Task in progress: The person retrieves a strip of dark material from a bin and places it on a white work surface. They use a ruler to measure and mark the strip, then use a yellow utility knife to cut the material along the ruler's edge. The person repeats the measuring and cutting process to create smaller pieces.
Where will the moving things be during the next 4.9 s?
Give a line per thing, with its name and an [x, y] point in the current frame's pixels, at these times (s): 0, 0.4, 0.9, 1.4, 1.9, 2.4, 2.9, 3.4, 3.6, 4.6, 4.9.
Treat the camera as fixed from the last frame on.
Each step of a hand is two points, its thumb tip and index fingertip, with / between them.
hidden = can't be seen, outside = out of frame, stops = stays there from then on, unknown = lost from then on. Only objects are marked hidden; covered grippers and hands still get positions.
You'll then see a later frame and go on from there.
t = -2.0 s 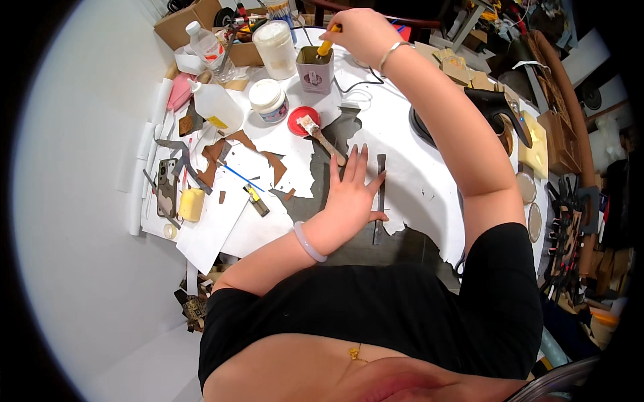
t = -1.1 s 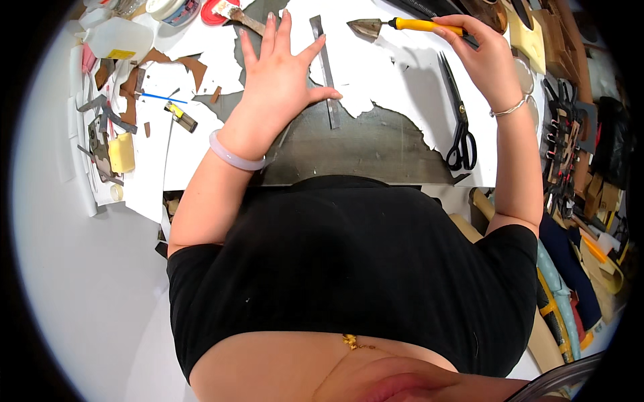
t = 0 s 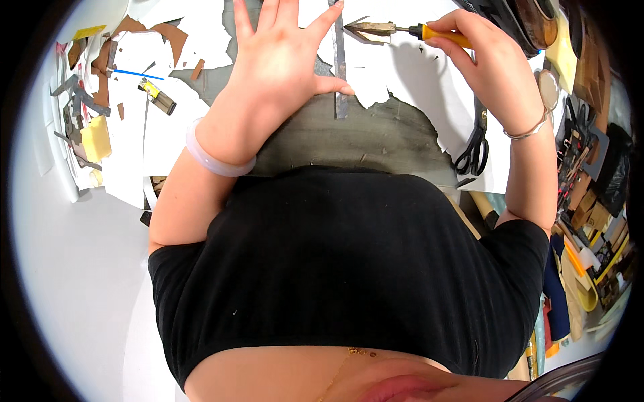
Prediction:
yellow-handled mini iron with pointed metal tip: [421, 32] [431, 24] [432, 16] [432, 16] [432, 16] [432, 16] [432, 16] [421, 26] [414, 20] [411, 41] [410, 50]
right hand: [436, 41]/[439, 27] [447, 31]/[454, 24] [417, 58]/[394, 32] [386, 72]/[354, 42] [384, 69]/[352, 33] [381, 68]/[350, 32] [446, 31]/[446, 13] [440, 37]/[448, 29] [433, 34]/[442, 27] [431, 51]/[434, 41] [427, 59]/[430, 45]

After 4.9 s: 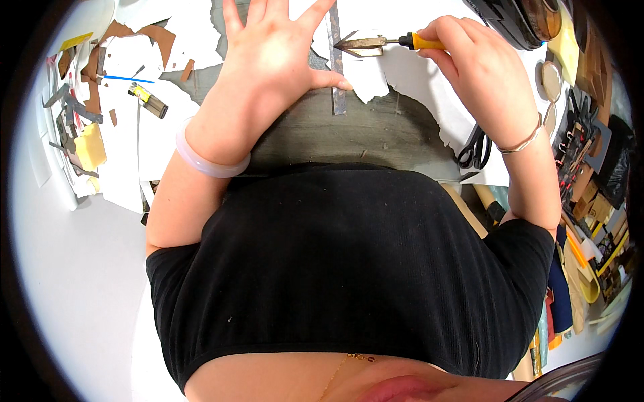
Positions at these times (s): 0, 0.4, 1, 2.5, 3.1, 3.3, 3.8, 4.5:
yellow-handled mini iron with pointed metal tip: [410, 41] [409, 37] [409, 11] [409, 52] [408, 62] [407, 68] [405, 80] [426, 95]
right hand: [428, 51]/[431, 36] [428, 45]/[432, 32] [432, 20]/[441, 19] [444, 64]/[433, 44] [442, 73]/[432, 54] [441, 78]/[432, 60] [440, 89]/[432, 73] [465, 104]/[460, 87]

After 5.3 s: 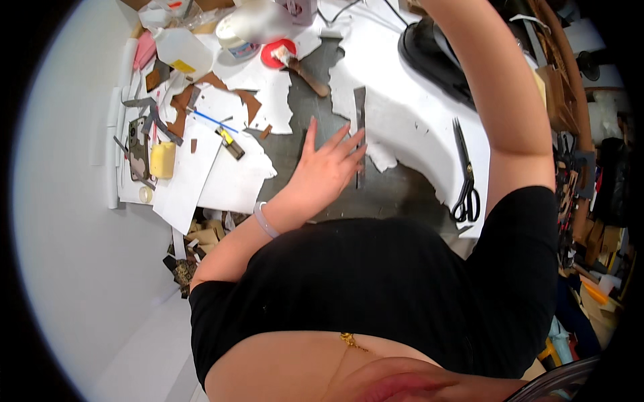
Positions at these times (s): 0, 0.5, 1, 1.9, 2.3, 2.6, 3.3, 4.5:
left hand: [355, 169]/[362, 149] [358, 165]/[363, 146] [353, 170]/[357, 140] [354, 170]/[361, 134] [354, 170]/[361, 136] [353, 170]/[357, 124] [351, 172]/[363, 122] [353, 168]/[363, 103]
right hand: outside outside [341, 21]/[345, 21] [368, 98]/[367, 99] [368, 97]/[371, 99] [369, 97]/[373, 100] [364, 99]/[372, 102] [355, 60]/[383, 77]

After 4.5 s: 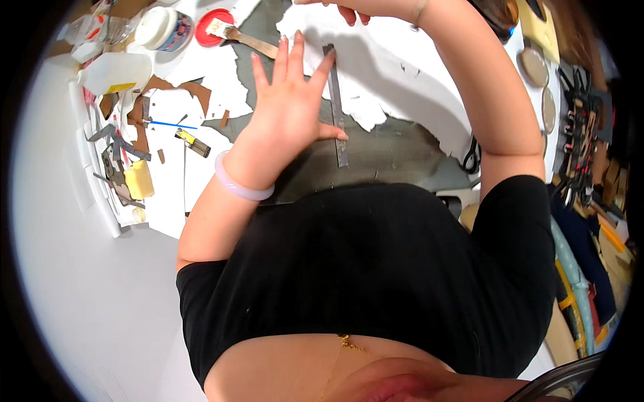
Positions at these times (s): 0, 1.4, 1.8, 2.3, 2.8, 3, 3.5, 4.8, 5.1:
left hand: [337, 130]/[332, 52] [338, 130]/[328, 57] [338, 129]/[334, 57] [337, 130]/[334, 59] [337, 130]/[330, 57] [335, 130]/[327, 54] [337, 125]/[324, 51] [334, 102]/[316, 46] [332, 106]/[315, 48]
right hand: [302, 5]/[347, 17] [333, 42]/[332, 44] [330, 39]/[332, 45] [324, 44]/[333, 47] [334, 48]/[342, 48] [333, 45]/[340, 39] [326, 43]/[345, 36] [357, 171]/[345, 152] [346, 148]/[345, 135]

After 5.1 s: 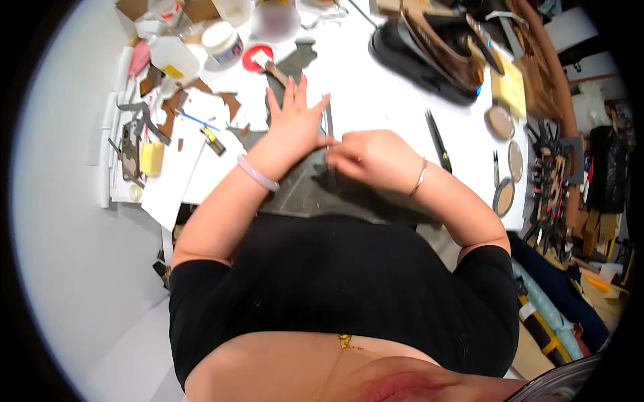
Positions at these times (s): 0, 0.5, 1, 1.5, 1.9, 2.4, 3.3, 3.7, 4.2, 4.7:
yellow-handled mini iron with pointed metal tip: hidden outside outside [372, 43] [378, 73] [368, 70] [376, 101] [370, 107] stops
left hand: [330, 144]/[326, 95] [337, 145]/[331, 97] [337, 144]/[329, 96] [331, 142]/[323, 95] [330, 141]/[324, 92] [333, 138]/[326, 93] [327, 132]/[321, 92] stops
right hand: [337, 164]/[337, 158] outside outside [394, 35]/[398, 35] [398, 73]/[411, 71] [376, 76]/[388, 74] [389, 103]/[386, 93] [384, 110]/[381, 100] [383, 106]/[382, 99] [384, 112]/[380, 101]

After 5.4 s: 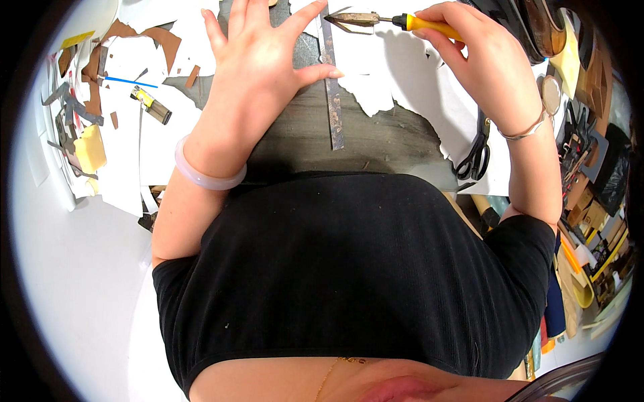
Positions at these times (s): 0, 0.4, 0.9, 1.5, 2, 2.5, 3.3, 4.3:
yellow-handled mini iron with pointed metal tip: [404, 21] [402, 15] [406, 2] [410, 47] [406, 36] [401, 14] [406, 31] hidden
left hand: [326, 67]/[317, 1] [331, 70]/outside [319, 70]/outside [325, 107]/[334, 91] [324, 111]/[333, 95] [324, 114]/[334, 97] [326, 116]/[334, 98] [333, 126]/[340, 91]
right hand: [427, 34]/[431, 25] [425, 26]/[431, 21] [432, 15]/[438, 12] [431, 61]/[432, 40] [426, 48]/[429, 31] [424, 24]/[432, 22] [427, 45]/[426, 25] unknown

